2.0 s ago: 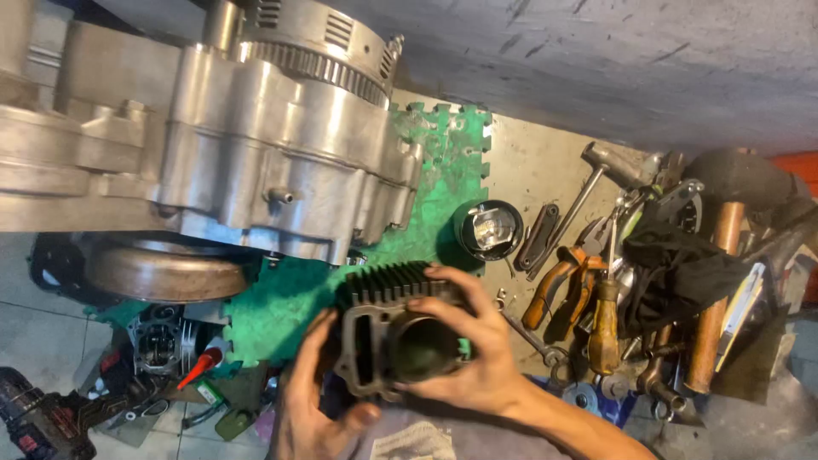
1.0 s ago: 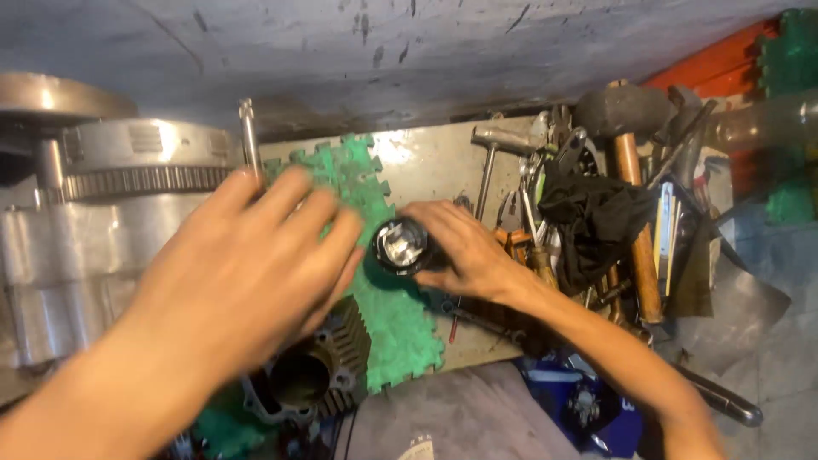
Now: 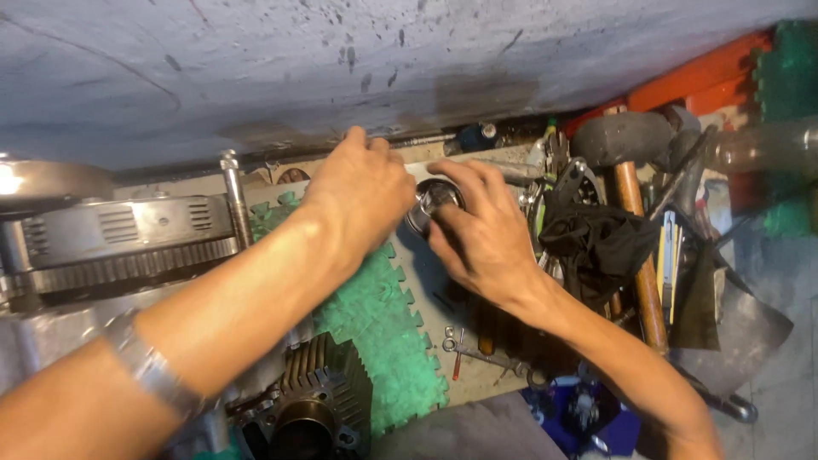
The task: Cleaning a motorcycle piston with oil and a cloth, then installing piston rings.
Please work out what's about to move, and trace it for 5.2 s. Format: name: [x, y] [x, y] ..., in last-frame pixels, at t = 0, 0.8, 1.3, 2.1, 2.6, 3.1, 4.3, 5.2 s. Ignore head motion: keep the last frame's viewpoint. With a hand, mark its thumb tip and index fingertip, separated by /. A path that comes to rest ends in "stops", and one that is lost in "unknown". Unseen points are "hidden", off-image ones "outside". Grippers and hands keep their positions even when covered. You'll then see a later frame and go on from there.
silver piston: [435, 202] [477, 268] [462, 385] [454, 440] [409, 373] [391, 366] [464, 449] [452, 411]
left hand: [371, 213]/[373, 201] [414, 435]/[383, 354] [467, 351]/[417, 287] [407, 334]/[425, 324] [422, 329]/[411, 277] [407, 316]/[393, 276] [443, 365]/[422, 332] [431, 354]/[420, 322]
right hand: [433, 231]/[445, 220] [507, 213]/[485, 207] [490, 319]/[474, 317] [448, 339]/[477, 301] [450, 299]/[462, 266] [436, 314]/[451, 266] [464, 356]/[464, 308] [458, 322]/[459, 295]

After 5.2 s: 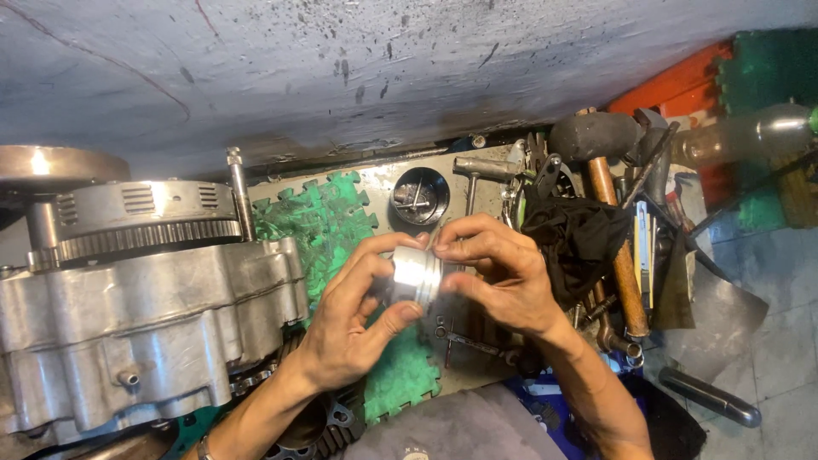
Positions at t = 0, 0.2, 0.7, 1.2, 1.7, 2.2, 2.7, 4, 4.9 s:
silver piston: [413, 276] [407, 270] [387, 258] [380, 256] [371, 255] [370, 256] [375, 257] [435, 286] [414, 275]
thin metal piston ring: [435, 277] [426, 272] [405, 260] [395, 268] [430, 270] [435, 197] [442, 197] [433, 200] [433, 200]
thin metal piston ring: hidden hidden hidden hidden hidden hidden hidden [449, 278] [428, 272]
left hand: [419, 308]/[410, 284] [403, 291]/[407, 272] [389, 267]/[390, 229] [398, 270]/[372, 249] [392, 271]/[363, 258] [386, 269]/[358, 259] [390, 270]/[362, 261] [429, 311]/[413, 298] [429, 320]/[406, 246]
right hand: [445, 285]/[445, 259] [444, 262]/[437, 249] [413, 266]/[409, 234] [420, 303]/[417, 280] [465, 276]/[466, 267] [464, 192]/[461, 180] [465, 186]/[458, 176] [456, 328]/[435, 239] [446, 298]/[441, 232]

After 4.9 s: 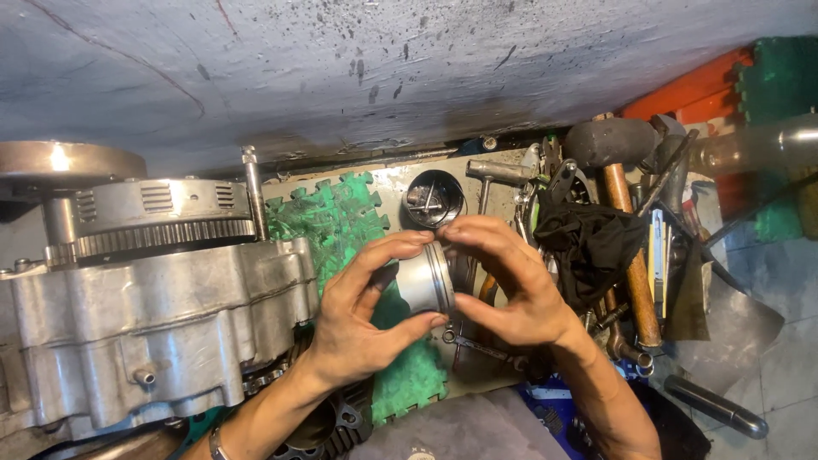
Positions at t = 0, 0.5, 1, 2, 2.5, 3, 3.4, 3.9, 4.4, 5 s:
silver piston: [424, 277] [441, 286] [414, 263] [411, 277] [412, 278] [412, 278] [410, 278] [413, 270] [417, 285] [435, 340]
thin metal piston ring: [438, 275] [454, 279] [425, 254] [419, 265] [422, 269] [417, 269] [414, 269] [421, 262] [424, 280] [446, 343]
left hand: [439, 323]/[418, 248] [443, 325]/[431, 256] [430, 294]/[396, 234] [435, 307]/[420, 261] [437, 307]/[412, 271] [435, 314]/[371, 263] [429, 314]/[366, 265] [439, 297]/[379, 248] [425, 327]/[400, 232] [457, 390]/[428, 303]
right hand: [456, 301]/[453, 234] [466, 319]/[456, 222] [458, 286]/[472, 259] [447, 284]/[454, 262] [459, 287]/[457, 269] [450, 280]/[462, 258] [450, 278]/[460, 263] [456, 278]/[467, 261] [453, 307]/[468, 288] [479, 314]/[475, 304]

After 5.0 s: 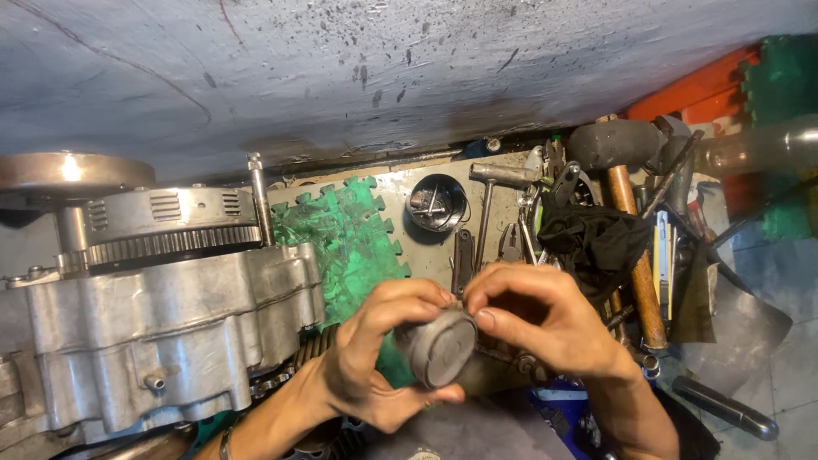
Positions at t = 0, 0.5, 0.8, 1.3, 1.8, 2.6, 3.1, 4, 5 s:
silver piston: [437, 346] [455, 368] [458, 363] [444, 322] [447, 309] [438, 298] [433, 284] [421, 296] [417, 288]
thin metal piston ring: [449, 349] [462, 372] [464, 368] [449, 325] [453, 313] [442, 298] [436, 282] [426, 286] [420, 276]
left hand: [459, 396]/[430, 310] [451, 410]/[454, 336] [459, 409]/[463, 323] [460, 367]/[439, 287] [432, 336]/[436, 276] [441, 325]/[421, 259] [461, 321]/[419, 243] [434, 345]/[437, 254] [443, 318]/[420, 250]
right hand: [481, 320]/[477, 309] [499, 343]/[496, 334] [502, 340]/[496, 332] [489, 327]/[487, 303] [486, 308]/[488, 291] [475, 298]/[480, 275] [471, 264]/[465, 254] [461, 299]/[465, 285] [455, 278]/[459, 267]

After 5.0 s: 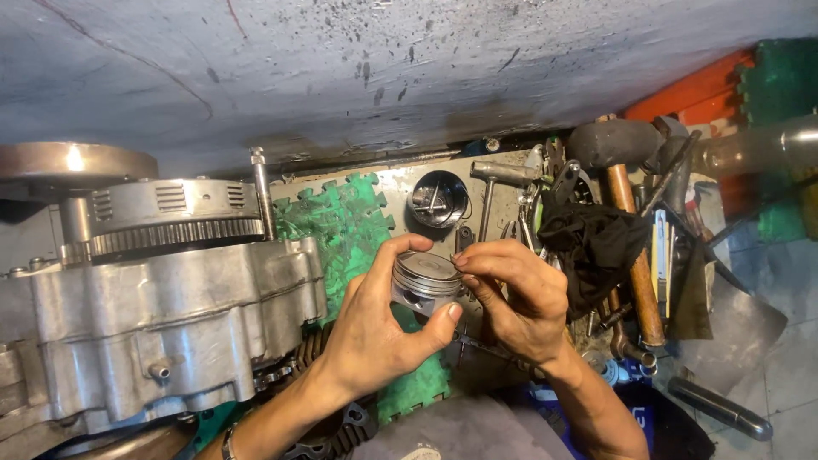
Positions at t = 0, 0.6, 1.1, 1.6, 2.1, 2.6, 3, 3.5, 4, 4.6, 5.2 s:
silver piston: [426, 282] [431, 288] [448, 294] [452, 293] [450, 299] [441, 302] [438, 306] [428, 308] [400, 270] [405, 259] [407, 265]
thin metal piston ring: [428, 271] [435, 275] [460, 291] [464, 288] [465, 296] [456, 299] [453, 302] [443, 307] [412, 266] [416, 261] [421, 285]
left hand: [451, 313]/[429, 245] [465, 308]/[422, 247] [427, 329]/[441, 248] [475, 332]/[442, 249] [479, 351]/[439, 256] [471, 355]/[428, 265] [466, 361]/[424, 262] [440, 346]/[426, 273] [398, 269]/[384, 228] [417, 290]/[380, 219] [408, 318]/[380, 224]
right hand: [463, 274]/[468, 262] [467, 274]/[458, 257] [473, 275]/[467, 250] [470, 269]/[457, 254] [465, 269]/[456, 256] [452, 273]/[442, 257] [452, 272]/[449, 256] [449, 280]/[447, 264] [435, 307]/[441, 264] [460, 298]/[451, 284] [459, 320]/[450, 305]

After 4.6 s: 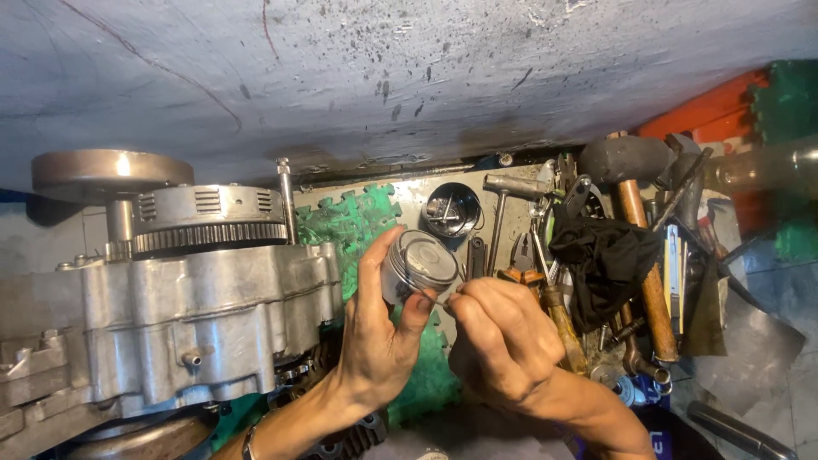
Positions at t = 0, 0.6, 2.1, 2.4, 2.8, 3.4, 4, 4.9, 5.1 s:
silver piston: [418, 267] [420, 273] [368, 267] [390, 273] [397, 275] [422, 273] [456, 301] [468, 346] [464, 357]
thin metal piston ring: [428, 268] [435, 287] [470, 216] [463, 212] stops
left hand: [429, 297]/[394, 229] [420, 323]/[395, 234] [333, 262]/[370, 234] [361, 273]/[388, 237] [370, 273]/[394, 239] [404, 281]/[411, 233] [449, 341]/[441, 261] [448, 390]/[457, 298] [445, 395]/[461, 313]
right hand: [470, 306]/[461, 291] [469, 327]/[460, 311] [503, 248]/[487, 227] [527, 226]/[507, 200] [518, 212]/[510, 190] [464, 299]/[467, 261] [468, 331]/[486, 265] [486, 368]/[498, 341] [481, 364]/[489, 336]

